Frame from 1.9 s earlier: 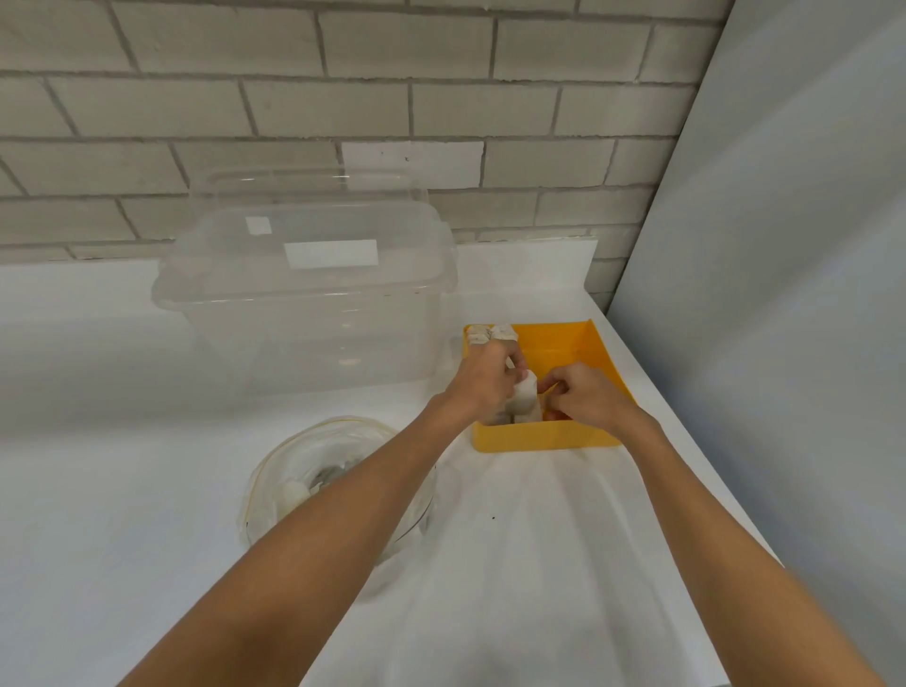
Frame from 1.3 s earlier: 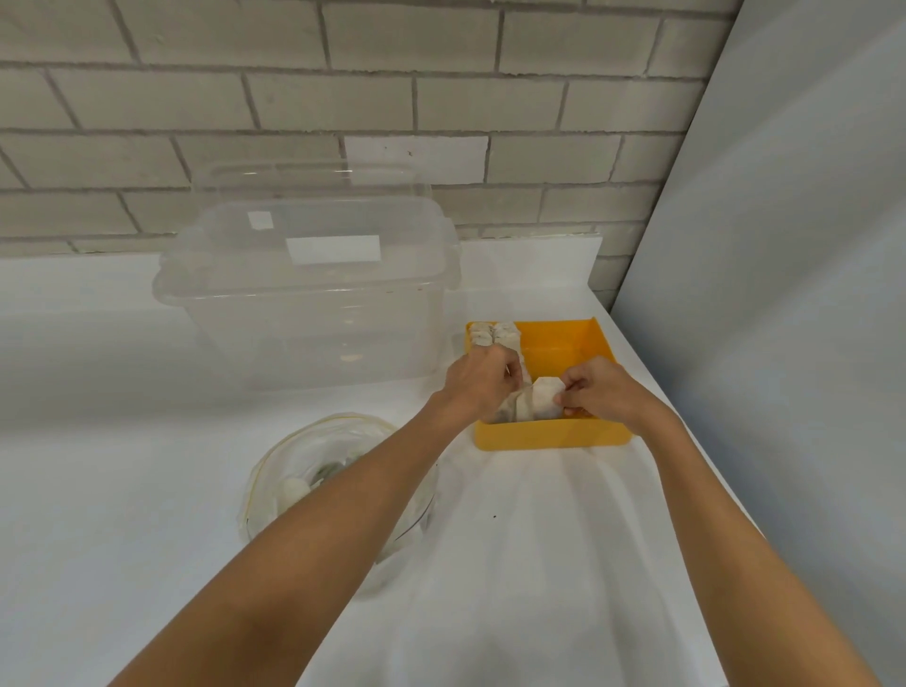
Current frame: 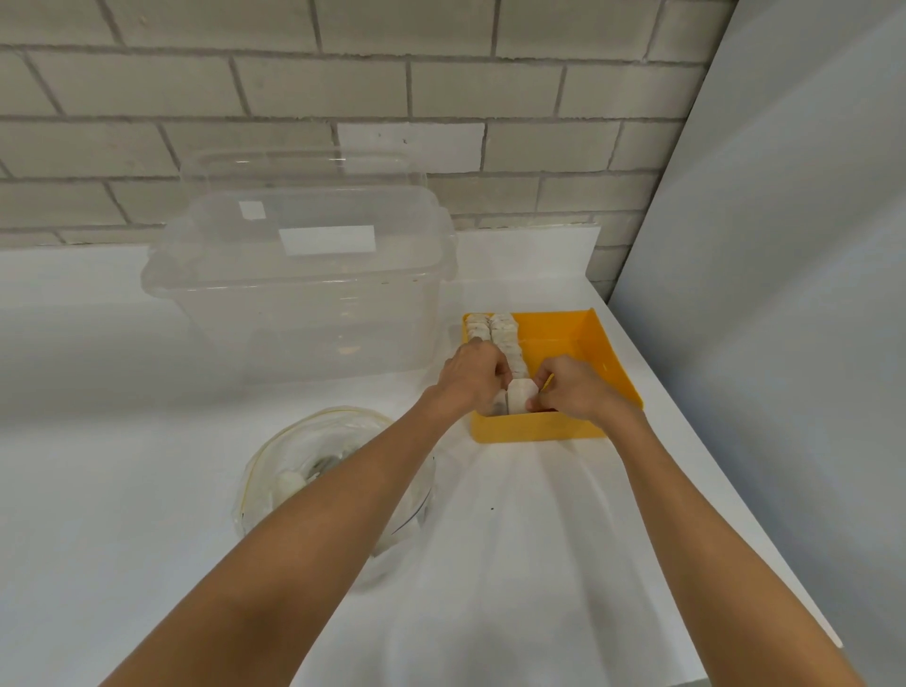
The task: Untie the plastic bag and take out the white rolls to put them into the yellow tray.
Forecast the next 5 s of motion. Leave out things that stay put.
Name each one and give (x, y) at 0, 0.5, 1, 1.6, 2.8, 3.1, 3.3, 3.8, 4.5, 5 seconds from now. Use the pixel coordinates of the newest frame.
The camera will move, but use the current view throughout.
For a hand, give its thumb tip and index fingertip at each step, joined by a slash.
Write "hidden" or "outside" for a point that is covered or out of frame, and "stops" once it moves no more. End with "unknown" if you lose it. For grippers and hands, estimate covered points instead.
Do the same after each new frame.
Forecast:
white tea bag: hidden hidden hidden (352, 475) (332, 430) (296, 423) (293, 424) (341, 430) (400, 368) (482, 333)
white tea bag: hidden hidden (308, 519) (308, 519) (308, 519) (309, 519) (305, 508) (357, 361) (407, 334) (541, 311)
left hand: (497, 377)/(506, 386) (488, 360)/(498, 365) (356, 420)/(358, 427) (330, 462)/(339, 453) (323, 401)/(324, 402) (288, 403)/(289, 398) (282, 404)/(286, 398) (334, 400)/(339, 403) (411, 340)/(408, 337) (482, 315)/(489, 311)
right hand: (524, 407)/(531, 392) (527, 377)/(529, 369) (378, 450)/(372, 455) (363, 459)/(359, 460) (345, 408)/(344, 377) (339, 500)/(320, 496) (335, 483)/(328, 478) (387, 373)/(387, 365) (418, 303)/(412, 301) (557, 294)/(544, 288)

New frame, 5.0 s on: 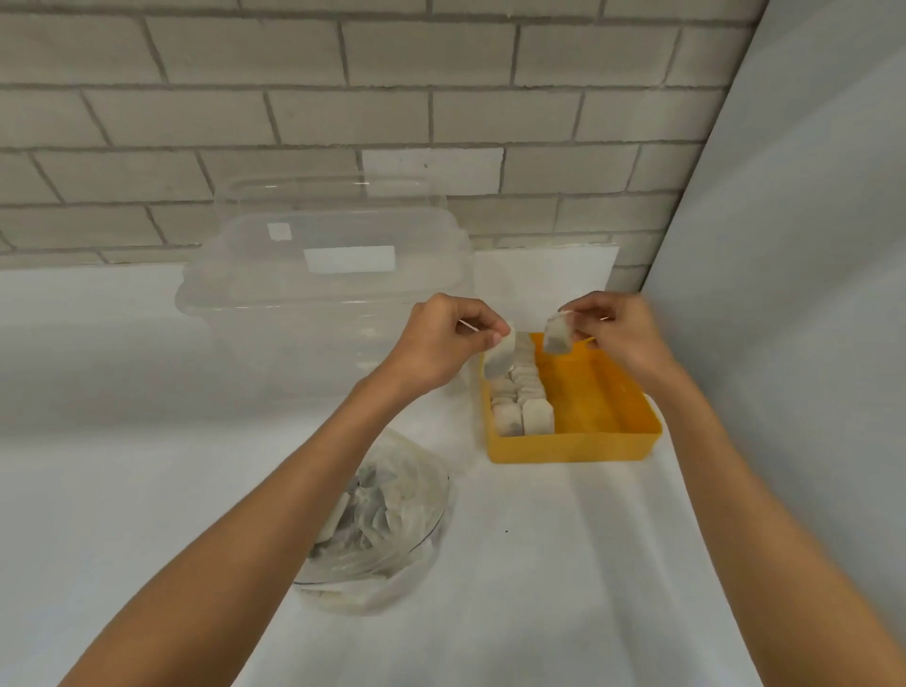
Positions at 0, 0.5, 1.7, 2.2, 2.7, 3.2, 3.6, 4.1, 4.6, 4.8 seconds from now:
white tea bag: (498, 354) (512, 353) (526, 354) (552, 332) (546, 348) stops
white tea bag: (558, 333) (553, 349) (546, 347) hidden hidden hidden hidden hidden hidden hidden
left hand: (498, 336)/(506, 333) (513, 343)/(519, 341) (525, 347)/(535, 344) (536, 320)/(549, 312) (487, 357)/(493, 327) (481, 357)/(494, 325) (488, 354)/(499, 325) (466, 381)/(469, 355) (334, 488)/(344, 487) (351, 517)/(330, 485)
right hand: (574, 315)/(561, 309) (568, 341)/(560, 337) (571, 337)/(549, 335) (562, 328)/(559, 329) (556, 352)/(556, 357) (553, 360)/(549, 353) (563, 358)/(562, 356) (499, 335)/(488, 337) (379, 477)/(362, 486) (381, 480)/(364, 484)

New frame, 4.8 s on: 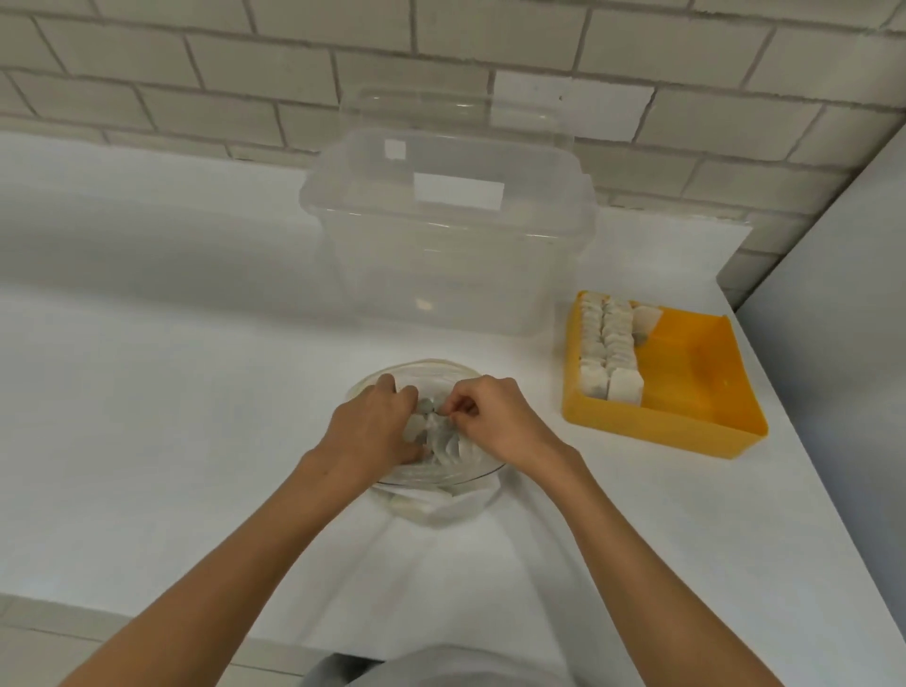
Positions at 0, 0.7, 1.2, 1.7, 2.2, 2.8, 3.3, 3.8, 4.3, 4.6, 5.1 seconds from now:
white tea bag: hidden (438, 371) (435, 373) (389, 371) (389, 369) (454, 374) (480, 348) (546, 330) (620, 315) (618, 328) (617, 330)
white tea bag: hidden hidden hidden (399, 429) (444, 378) (483, 330) (509, 307) (580, 275) (684, 287) (665, 325) (644, 321)
left hand: (426, 438)/(410, 405) (434, 380)/(433, 373) (429, 347)/(429, 348) (390, 336)/(391, 342) (387, 337)/(387, 337) (452, 332)/(462, 346) (502, 322)/(498, 325) (572, 297)/(561, 301) (623, 294)/(636, 296) (625, 306)/(636, 306) (621, 309)/(634, 309)
right hand: (460, 411)/(442, 411) (450, 384)/(445, 381) (447, 387)/(442, 375) (417, 430)/(399, 425) (454, 375)/(457, 375) (502, 313)/(493, 300) (536, 284)/(521, 262) (601, 242)/(593, 241) (712, 264)/(697, 260) (683, 313)/(672, 309) (663, 315)/(661, 307)

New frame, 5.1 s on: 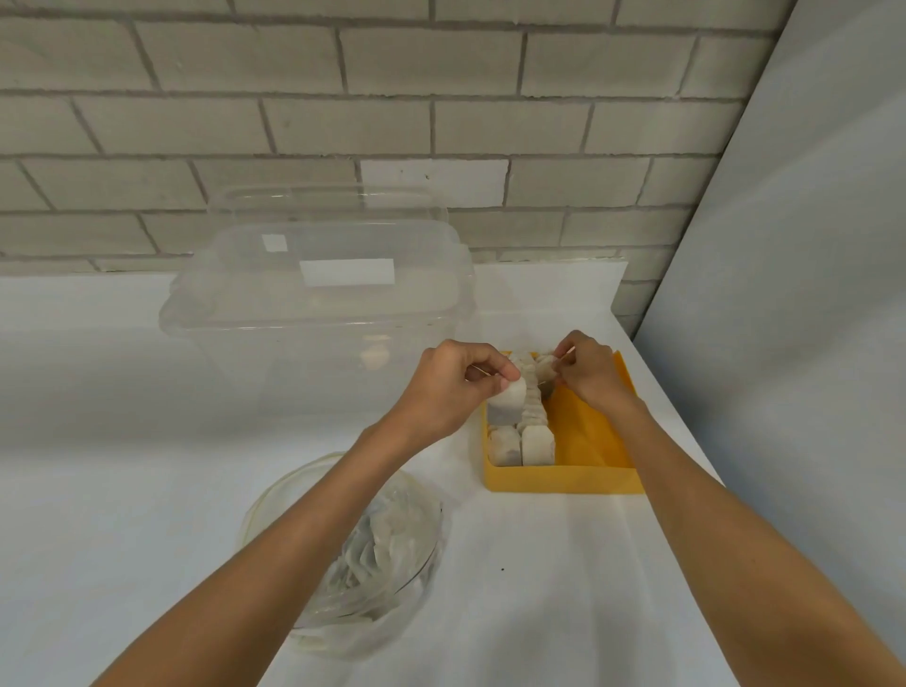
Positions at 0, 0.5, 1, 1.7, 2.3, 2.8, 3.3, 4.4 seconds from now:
white tea bag: (507, 401) (521, 399) (542, 380) (554, 379) stops
left hand: (506, 380)/(518, 377) (522, 380)/(532, 378) (536, 363)/(550, 354) (544, 361)/(555, 366) (537, 349)/(547, 340) (525, 343)/(543, 332) (473, 385)/(491, 362) (376, 576)/(355, 488)
right hand: (562, 362)/(559, 355) (560, 360)/(559, 355) (582, 367)/(576, 356) (588, 386)/(574, 377) (565, 384)/(561, 393) (570, 382)/(573, 367) (512, 370)/(498, 365) (417, 558)/(391, 491)

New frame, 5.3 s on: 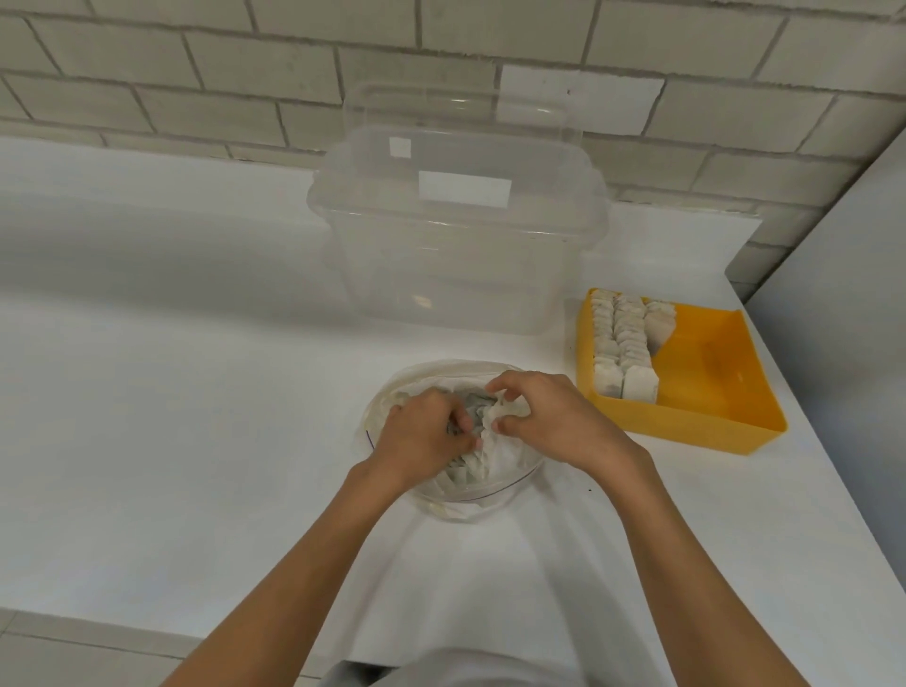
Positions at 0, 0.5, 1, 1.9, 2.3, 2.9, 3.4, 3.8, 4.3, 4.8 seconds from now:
white tea bag: hidden hidden (464, 408) (486, 369) (568, 302) (670, 337) (658, 331) (672, 330) stops
white tea bag: hidden hidden (464, 414) (485, 376) (537, 352) (584, 345) (591, 345) (628, 312) (666, 315) (674, 305)
white tea bag: hidden hidden (464, 417) (487, 379) (539, 355) (589, 340) (596, 341) (634, 307) (682, 300) (736, 307)
left hand: (482, 437)/(471, 434) (488, 453)/(472, 439) (458, 408)/(446, 397) (504, 394)/(505, 369) (550, 366)/(548, 356) (588, 367)/(587, 359) (595, 366)/(596, 360) (637, 332)/(634, 334) (679, 295)/(656, 284) (679, 285)/(680, 275)
right hand: (492, 415)/(484, 379) (489, 421)/(483, 395) (491, 396)/(487, 386) (491, 344)/(486, 339) (591, 276)/(589, 276) (689, 324)/(678, 323) (681, 323)/(674, 317) (688, 295)/(681, 291) (677, 305)/(676, 303) (736, 303)/(744, 299)

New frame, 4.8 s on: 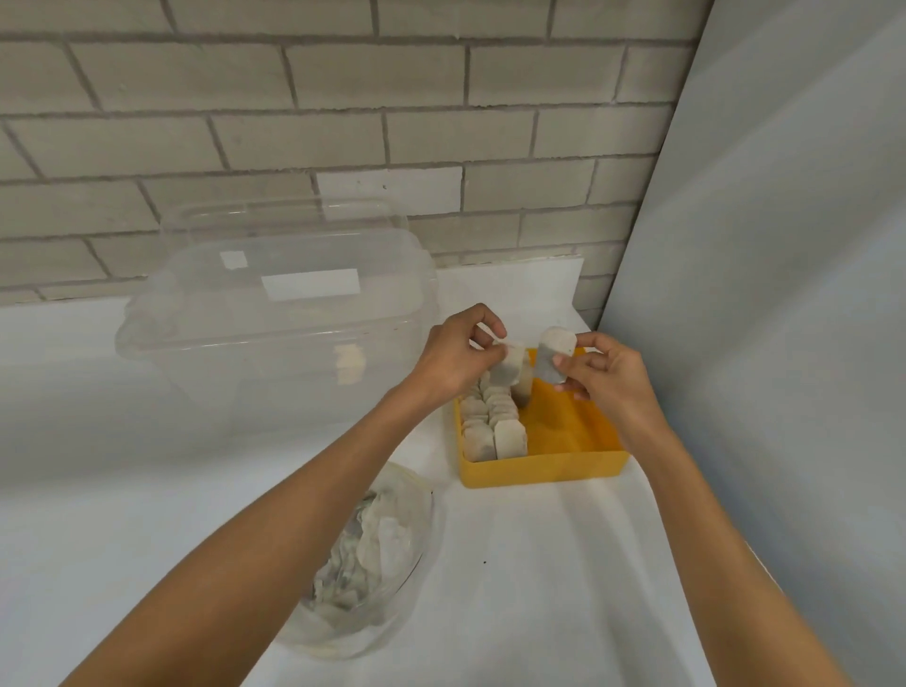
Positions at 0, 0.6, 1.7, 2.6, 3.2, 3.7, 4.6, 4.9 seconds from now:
clear plastic bag: (344, 562) (344, 562) (344, 562) (344, 562) (344, 562) (341, 554) (324, 566) (324, 566)
white tea bag: (507, 364) (531, 387) hidden hidden hidden hidden hidden hidden
white tea bag: (553, 356) (563, 374) (524, 391) stops
white tea bag: hidden hidden hidden hidden hidden hidden (333, 516) (341, 496)
left hand: (506, 345)/(504, 336) (533, 371)/(531, 371) (502, 360)/(506, 351) (485, 366)/(488, 347) (354, 479)/(355, 455) (325, 535)/(303, 515) (326, 493)/(335, 488) (306, 472)/(316, 459)
right hand: (555, 351)/(560, 346) (569, 369)/(569, 366) (534, 390)/(534, 385) (531, 377)/(534, 364) (380, 480)/(369, 483) (380, 505)/(353, 474) (340, 489)/(324, 507) (345, 495)/(339, 481)

